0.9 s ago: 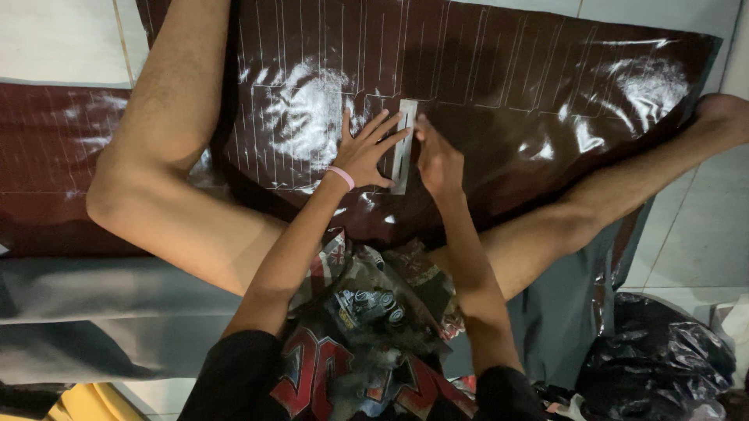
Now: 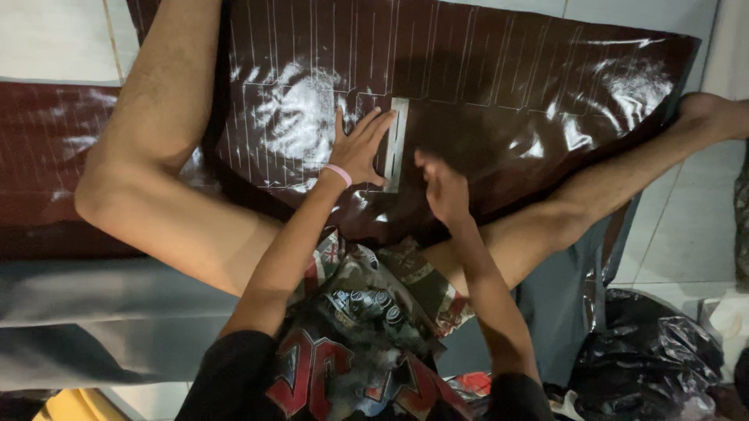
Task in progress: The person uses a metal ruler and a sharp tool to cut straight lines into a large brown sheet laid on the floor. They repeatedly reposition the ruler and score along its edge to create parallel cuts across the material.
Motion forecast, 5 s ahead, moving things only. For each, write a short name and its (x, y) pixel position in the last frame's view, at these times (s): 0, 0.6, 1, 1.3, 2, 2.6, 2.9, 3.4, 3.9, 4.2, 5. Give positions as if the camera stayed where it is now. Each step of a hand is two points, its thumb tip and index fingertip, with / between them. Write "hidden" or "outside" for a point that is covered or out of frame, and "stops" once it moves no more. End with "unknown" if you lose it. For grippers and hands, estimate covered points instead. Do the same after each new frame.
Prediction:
slotted metal ruler: (396, 145) (396, 145) (396, 145) (395, 145) (394, 145) (413, 145) stops
thin pointed scoring tool: (420, 158) (404, 151) (407, 119) (405, 124) (402, 161) (427, 177) (435, 175) (434, 174) (433, 173) (441, 161) (419, 160)
left hand: (384, 190)/(395, 113) (383, 190)/(392, 108) (384, 189)/(390, 111) (385, 190)/(391, 112) (383, 190)/(391, 111) (406, 190)/(421, 132) stops
right hand: (427, 165)/(419, 156) (415, 150)/(407, 142) (413, 127)/(409, 116) (410, 134)/(406, 123) (411, 174)/(403, 166) (434, 180)/(429, 174) (443, 180)/(439, 173) (444, 178)/(439, 172) (444, 179)/(440, 172) (449, 164)/(444, 157) (425, 170)/(419, 153)

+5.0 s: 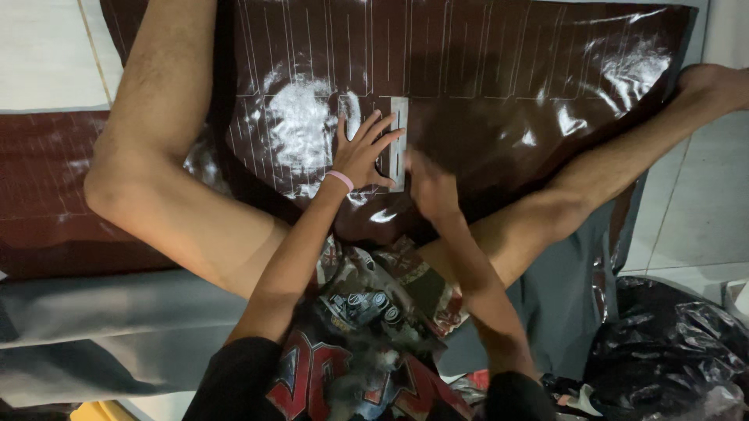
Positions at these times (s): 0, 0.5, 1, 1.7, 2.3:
thin pointed scoring tool: (408, 157) (402, 198) (410, 123) (410, 159) (402, 187)
left hand: (395, 193)/(407, 129) (392, 193)/(404, 130) (395, 192)/(395, 115) stops
right hand: (416, 167)/(407, 150) (416, 212)/(402, 200) (418, 135)/(412, 126) (420, 164)/(413, 157) (413, 192)/(406, 183)

